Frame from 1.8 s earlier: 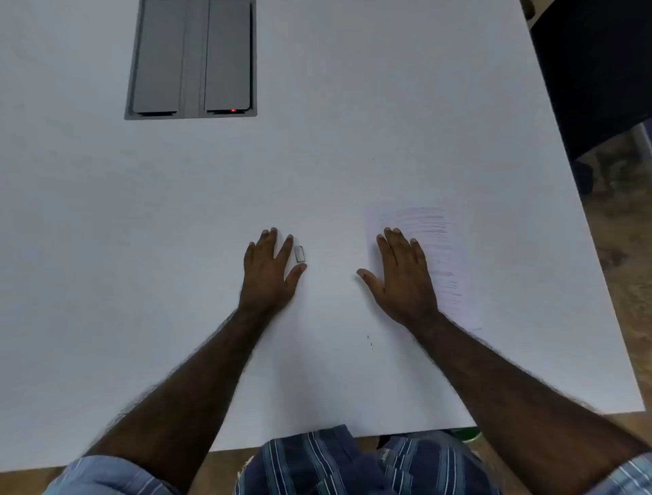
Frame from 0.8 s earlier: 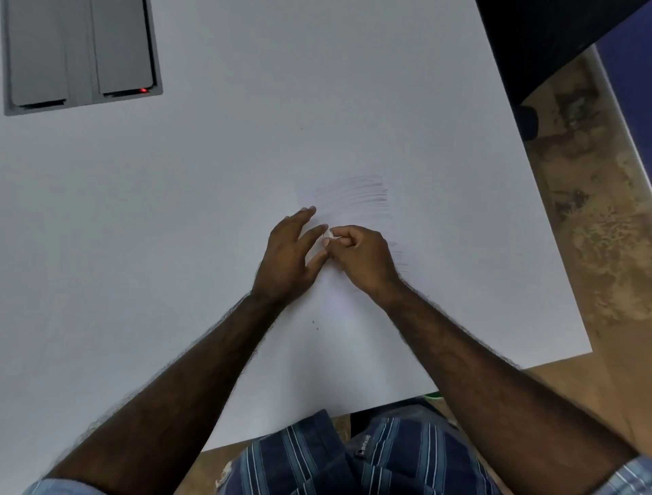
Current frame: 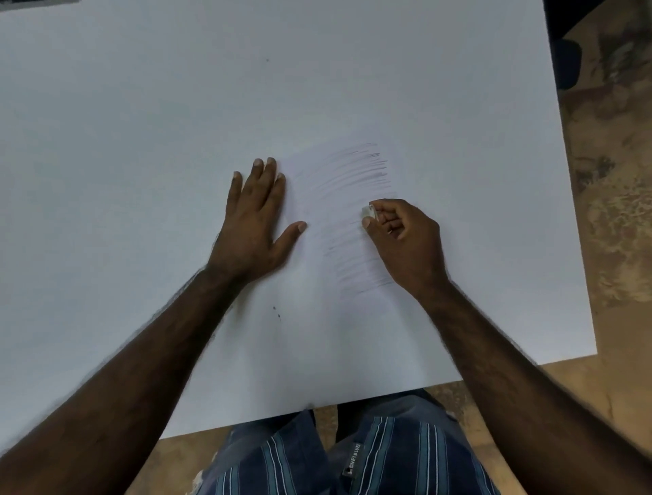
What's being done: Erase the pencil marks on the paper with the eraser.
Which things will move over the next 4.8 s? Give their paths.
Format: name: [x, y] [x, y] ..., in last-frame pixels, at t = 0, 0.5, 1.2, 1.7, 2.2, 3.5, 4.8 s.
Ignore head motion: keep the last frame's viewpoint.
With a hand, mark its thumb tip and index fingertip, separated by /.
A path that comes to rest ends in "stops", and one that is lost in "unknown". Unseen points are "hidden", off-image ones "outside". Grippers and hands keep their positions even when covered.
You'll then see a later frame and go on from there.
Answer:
small white eraser: [370, 212] [365, 232] [315, 214] [333, 193] [304, 210] [318, 189] [324, 187]
sheet of paper with pencil marks: [349, 219] [358, 247] stops
left hand: [297, 217]/[273, 172] [307, 245]/[274, 201] [320, 261]/[280, 200] [322, 268]/[280, 196] stops
right hand: [368, 219]/[375, 209] [362, 235]/[364, 226] [319, 216]/[322, 206] [341, 198]/[337, 193] [309, 212]/[310, 210] [323, 191]/[324, 189] [328, 189]/[329, 186]

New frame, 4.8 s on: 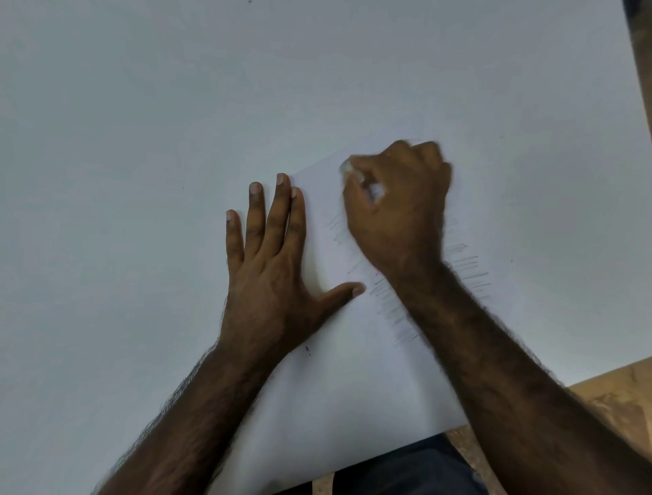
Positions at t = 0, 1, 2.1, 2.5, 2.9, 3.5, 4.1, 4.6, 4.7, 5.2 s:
small white eraser: [350, 170] [366, 178] [348, 176] [350, 172] [359, 181] [321, 238] [377, 191] [347, 218] [331, 237] [354, 207]
right hand: [357, 172]/[356, 168] [372, 181]/[370, 176] [351, 179]/[352, 174] [354, 170]/[356, 166] [363, 182]/[362, 177] [326, 237]/[329, 228] [384, 193]/[384, 188] [352, 219]/[352, 213] [336, 238]/[338, 229] [359, 211]/[359, 203]

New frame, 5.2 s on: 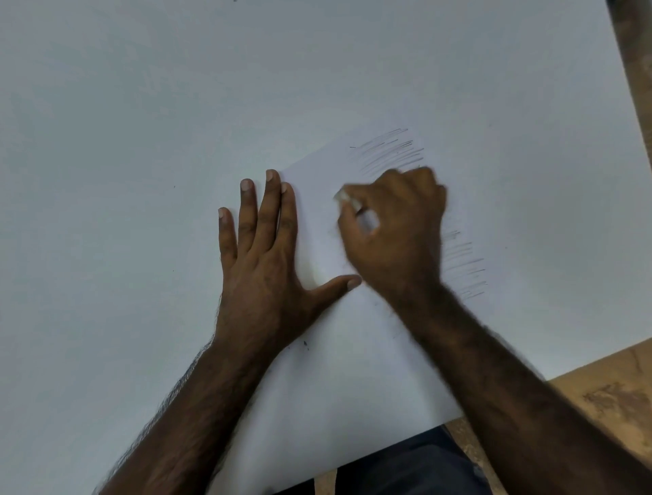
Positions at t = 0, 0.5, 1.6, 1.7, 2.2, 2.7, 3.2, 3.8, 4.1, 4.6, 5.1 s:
small white eraser: [346, 199] [354, 168] [362, 188] [363, 190] [353, 199] [382, 158] [346, 180] [378, 145] [357, 167] [382, 148] [341, 182]
left hand: [354, 272]/[281, 184] [358, 274]/[280, 182] [351, 265]/[279, 183] [325, 235]/[280, 180] [311, 204]/[313, 159] [308, 206]/[314, 163] [306, 205]/[314, 166] [306, 206]/[315, 166] [326, 219]/[316, 163] [344, 242]/[317, 160] [341, 238]/[316, 161]
right hand: [351, 202]/[351, 196] [363, 169]/[363, 165] [368, 189]/[367, 185] [368, 192]/[370, 187] [358, 201]/[358, 192] [389, 157]/[391, 154] [350, 177]/[351, 176] [382, 141]/[383, 140] [358, 167]/[363, 159] [387, 145]/[387, 144] [344, 181]/[348, 172]

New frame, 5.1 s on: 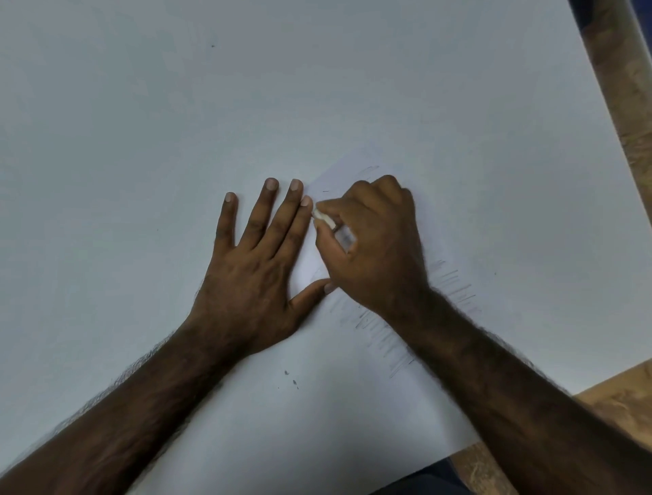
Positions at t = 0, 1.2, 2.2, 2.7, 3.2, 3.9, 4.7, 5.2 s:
small white eraser: [324, 217] [357, 174] [345, 231] [383, 208] [392, 194] [388, 187] [388, 175] [353, 205]
left hand: [327, 274]/[298, 197] [327, 274]/[298, 195] [348, 266]/[318, 191] stops
right hand: [326, 217]/[330, 206] [360, 171]/[363, 166] [349, 228]/[349, 221] [385, 210]/[386, 206] [393, 196]/[393, 194] [390, 185]/[393, 182] [389, 174]/[390, 174] [352, 204]/[357, 199]

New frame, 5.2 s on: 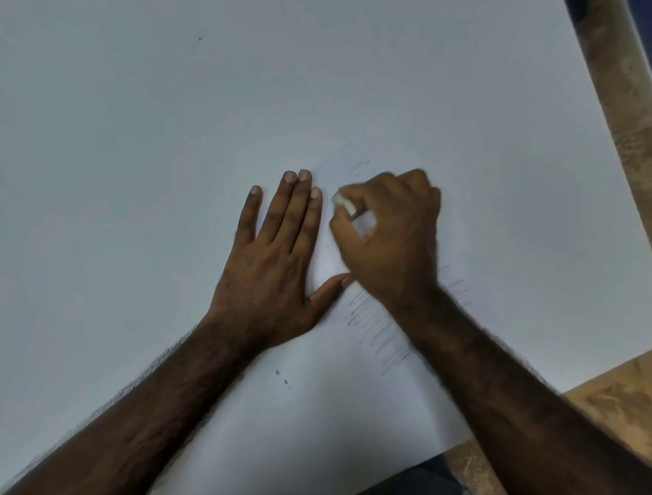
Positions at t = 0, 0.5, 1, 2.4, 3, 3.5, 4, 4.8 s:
small white eraser: [344, 203] [345, 202] [367, 169] [345, 198] [381, 172] [384, 187] [370, 212] [354, 212]
right hand: [344, 202]/[348, 197] [344, 202]/[348, 191] [370, 167]/[372, 163] [342, 197]/[348, 190] [383, 171]/[385, 169] [385, 187]/[386, 186] [374, 209]/[376, 205] [357, 210]/[359, 204]

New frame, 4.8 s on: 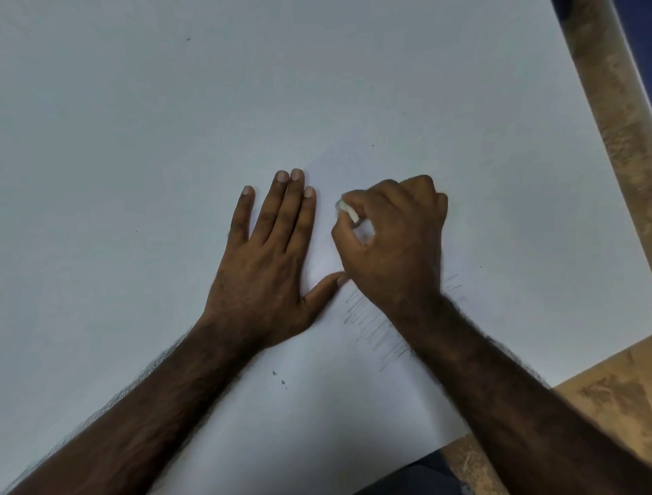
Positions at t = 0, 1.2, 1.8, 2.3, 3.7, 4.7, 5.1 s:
small white eraser: [347, 210] [377, 197] [367, 225] [385, 196] [388, 175] [358, 218] [357, 227]
sheet of paper with pencil marks: [361, 266] [361, 266] [360, 267] [362, 265] [360, 266] [351, 255] [350, 255]
left hand: [337, 266]/[300, 187] [339, 265]/[301, 186] [337, 265]/[301, 186] [340, 267]/[301, 186] [338, 265]/[300, 186] [352, 264]/[308, 183] [352, 264]/[305, 182]
right hand: [350, 208]/[352, 202] [379, 200]/[379, 195] [368, 228]/[369, 223] [388, 197]/[388, 193] [390, 174]/[390, 171] [362, 218]/[364, 210] [359, 229]/[360, 220]

